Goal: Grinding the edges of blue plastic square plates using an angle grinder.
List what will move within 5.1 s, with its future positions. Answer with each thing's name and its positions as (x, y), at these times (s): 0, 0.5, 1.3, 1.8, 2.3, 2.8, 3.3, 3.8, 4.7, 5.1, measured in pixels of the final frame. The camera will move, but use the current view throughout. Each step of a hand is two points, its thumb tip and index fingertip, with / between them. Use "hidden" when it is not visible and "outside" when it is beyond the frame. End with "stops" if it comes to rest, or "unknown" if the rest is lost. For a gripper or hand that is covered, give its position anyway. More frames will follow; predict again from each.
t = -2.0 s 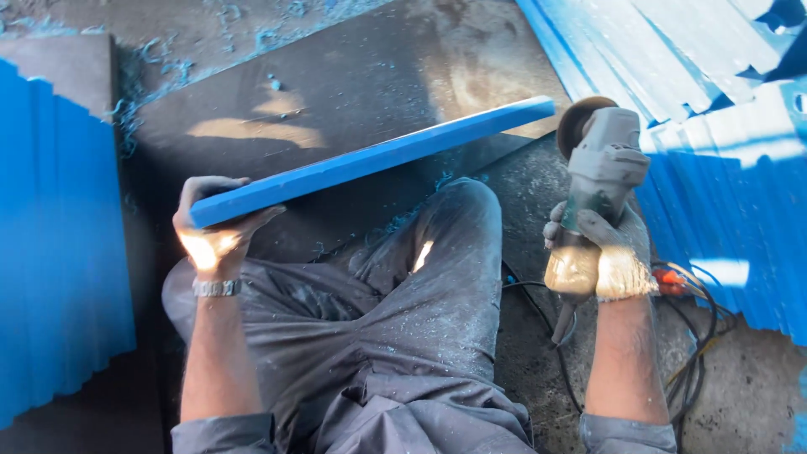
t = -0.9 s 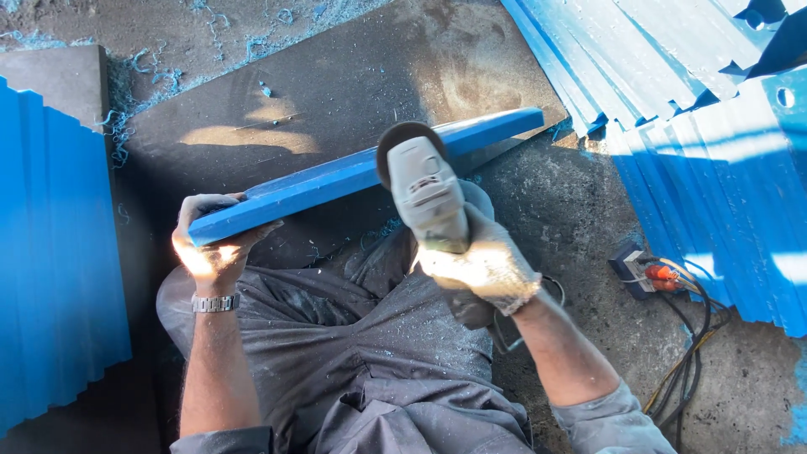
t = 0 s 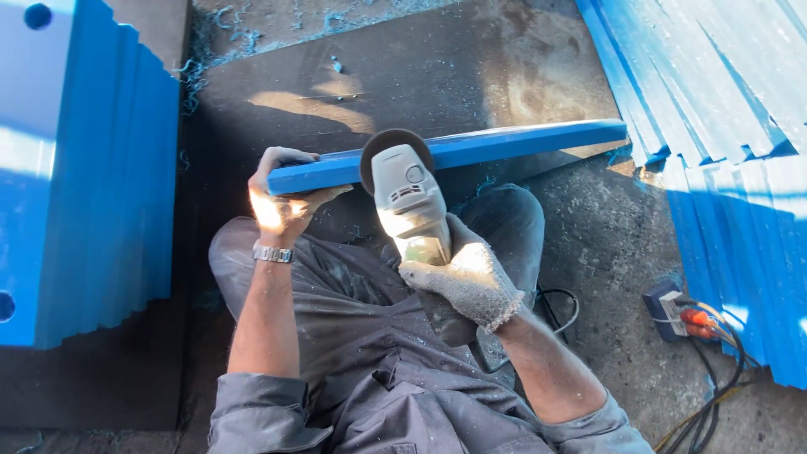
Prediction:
blue plastic square plate: (448, 149) (441, 155) (453, 156) (452, 152) (466, 160) (448, 164) (450, 166) (446, 163) (422, 127) (413, 73)
grey angle grinder: (420, 233) (493, 227) (393, 247) (433, 256) (321, 296) (474, 273) (515, 266) (548, 251) (631, 258) (666, 277)
left hand: (348, 188)/(309, 158) (349, 189)/(309, 161) (346, 182)/(315, 159) (353, 188)/(317, 161) (325, 179)/(318, 166) (352, 204)/(321, 175) (354, 204)/(322, 177) (349, 196)/(314, 170) (567, 105)/(581, 83) (553, 25)/outside
right hand: (409, 270)/(420, 224) (471, 254)/(476, 226) (375, 282)/(384, 246) (412, 280)/(417, 239) (303, 319)/(315, 274) (470, 276)/(465, 249) (504, 281)/(500, 247) (545, 256)/(534, 230) (631, 257)/(612, 243) (683, 272)/(645, 260)

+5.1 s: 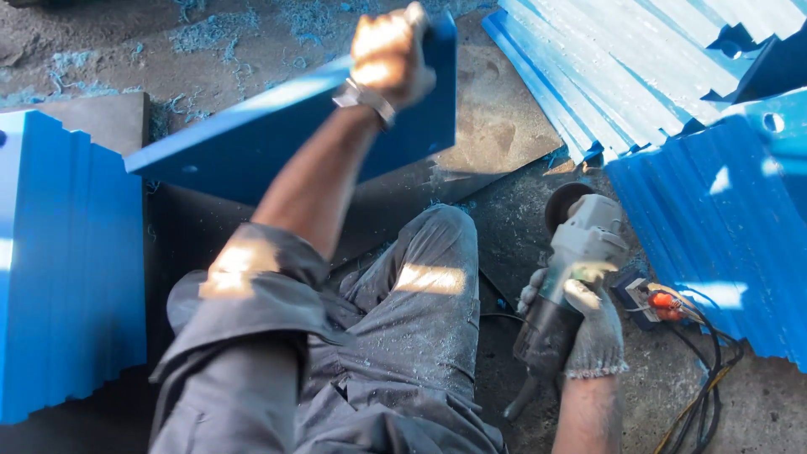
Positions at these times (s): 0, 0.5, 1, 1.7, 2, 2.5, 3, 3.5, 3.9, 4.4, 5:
blue plastic square plate: (309, 132) (327, 136) (327, 171) (320, 179) (320, 181) (316, 183) (319, 186) (310, 189) (311, 184) stops
grey angle grinder: (567, 275) (540, 274) (523, 223) (504, 211) (503, 213) (479, 223) (387, 250) (424, 247) (390, 255) (303, 274) (287, 283)
left hand: (419, 72)/(415, 46) (233, 179)/(204, 151) (254, 226)/(213, 203) (246, 234)/(209, 214) (245, 235)/(206, 212) (250, 241)/(210, 214) (247, 245)/(213, 218) (241, 251)/(212, 218) (256, 237)/(218, 212) (255, 235)/(217, 210) (259, 233)/(225, 208)
right hand: (577, 268)/(550, 262) (539, 287)/(522, 276) (499, 258)/(495, 242) (480, 231)/(487, 203) (484, 231)/(484, 207) (454, 246)/(459, 225) (381, 285)/(393, 235) (405, 277)/(411, 245) (362, 297)/(372, 252) (291, 311)/(304, 266) (272, 314)/(289, 271)

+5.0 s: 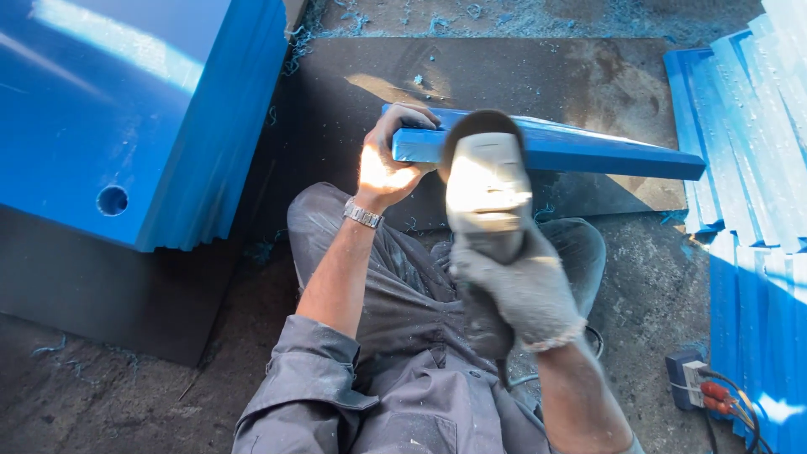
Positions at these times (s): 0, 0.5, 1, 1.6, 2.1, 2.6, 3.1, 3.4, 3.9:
blue plastic square plate: (542, 144) (546, 143) (538, 141) (533, 147) (529, 155) (527, 158) (540, 148) (567, 93) (520, 53)
grey angle grinder: (487, 230) (525, 239) (561, 252) (438, 272) (663, 293) (601, 288) (698, 313) (670, 302) (677, 295)
left hand: (451, 166)/(430, 126) (457, 173)/(433, 129) (458, 170)/(434, 127) (441, 174)/(430, 144) (448, 183)/(428, 150) (441, 178)/(420, 151) (459, 162)/(427, 128) (550, 103)/(599, 72) (657, 66)/(688, 27)
right hand: (468, 254)/(481, 218) (496, 257)/(509, 225) (533, 271)/(538, 245) (426, 285)/(427, 258) (633, 293)/(608, 262) (602, 294)/(584, 267) (725, 301)/(683, 284) (682, 303)/(647, 288) (691, 297)/(664, 281)

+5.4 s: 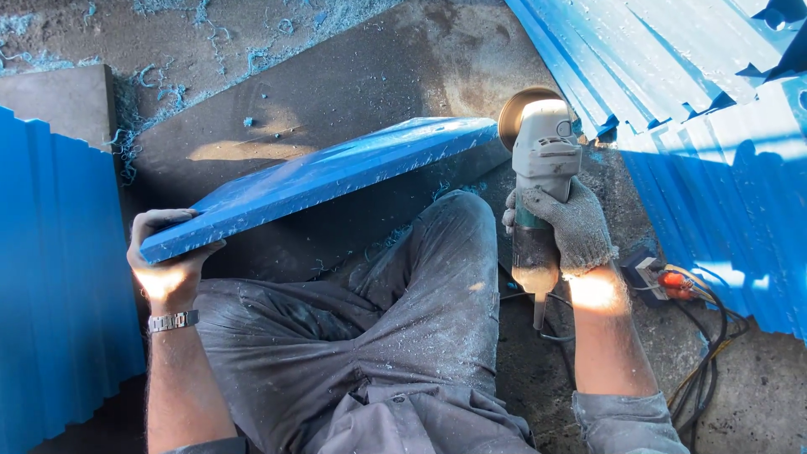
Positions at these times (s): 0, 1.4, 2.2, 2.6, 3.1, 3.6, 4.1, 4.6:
grey angle grinder: (538, 189) (494, 213) (415, 235) (397, 245) (305, 278) (334, 269) (349, 265) (269, 290)
left hand: (226, 238)/(183, 216) (233, 239)/(188, 217) (239, 244)/(191, 221) (239, 241)/(192, 218) (241, 245)/(193, 224) (239, 235)/(188, 216) (242, 229)/(197, 210) (235, 227)/(191, 213)
right hand: (524, 199)/(525, 180) (470, 228)/(477, 208) (396, 264)/(405, 237) (377, 273)/(383, 244) (291, 303)/(301, 261) (314, 296)/(323, 263) (328, 280)/(337, 261) (252, 317)/(262, 276)

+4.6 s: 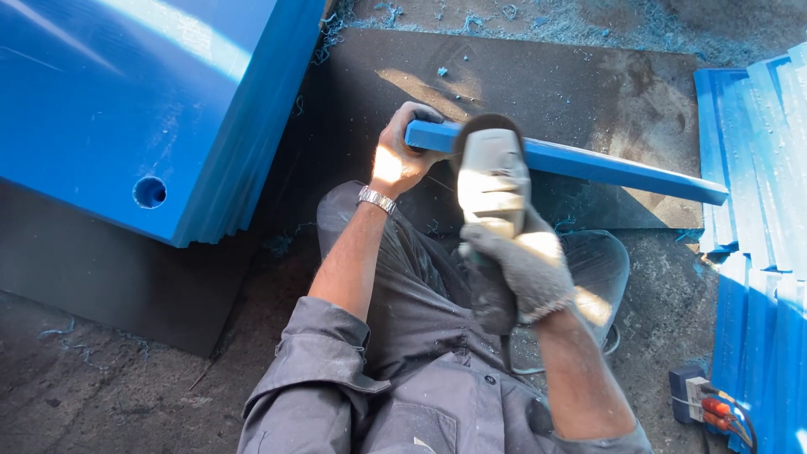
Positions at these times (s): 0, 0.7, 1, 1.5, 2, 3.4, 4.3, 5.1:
blue plastic square plate: (561, 160) (555, 161) (560, 162) (564, 162) (563, 158) (557, 160) (557, 159) (565, 133)
grey angle grinder: (492, 221) (477, 219) (476, 220) (503, 256) (437, 247) (663, 274) (624, 261) (715, 329)
left hand: (450, 152)/(434, 119) (452, 150)/(434, 120) (449, 151)/(435, 121) (455, 157)/(435, 120) (449, 155)/(434, 124) (450, 164)/(436, 130) (465, 158)/(476, 132) (587, 155)/(604, 117)
right hand: (472, 235)/(481, 205) (455, 231)/(463, 203) (454, 231)/(463, 205) (487, 257)/(486, 233) (423, 239)/(423, 225) (676, 259)/(643, 248) (613, 257)/(601, 246) (729, 340)/(709, 307)

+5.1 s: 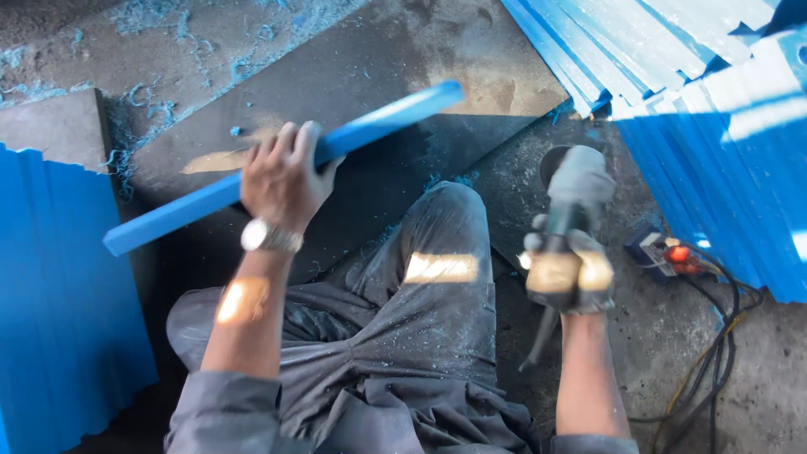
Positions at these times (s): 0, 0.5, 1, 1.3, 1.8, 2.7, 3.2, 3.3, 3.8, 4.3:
blue plastic square plate: (290, 164) (267, 154) (275, 155) (285, 158) (239, 188) (312, 199) (315, 186) (326, 177) (314, 177) (289, 192)
grey angle grinder: (565, 227) (559, 206) (554, 209) (558, 207) (555, 219) stops
left hand: (334, 161)/(309, 128) (397, 109)/(376, 72) (402, 112)/(377, 82) (405, 120)/(382, 95) (287, 187)/(251, 163) (195, 274)/(184, 252) (243, 255)/(206, 240) (215, 264)/(201, 239) (230, 249)/(181, 226) (218, 239)/(144, 234)
right hand: (574, 235)/(557, 205) (546, 239)/(582, 202) (542, 239)/(568, 206) (538, 237)/(566, 216) (452, 183)/(464, 167) (495, 93)/(491, 123) (280, 181)/(312, 186) (170, 269)/(216, 238) (294, 169)/(324, 153) (484, 75)/(420, 111)

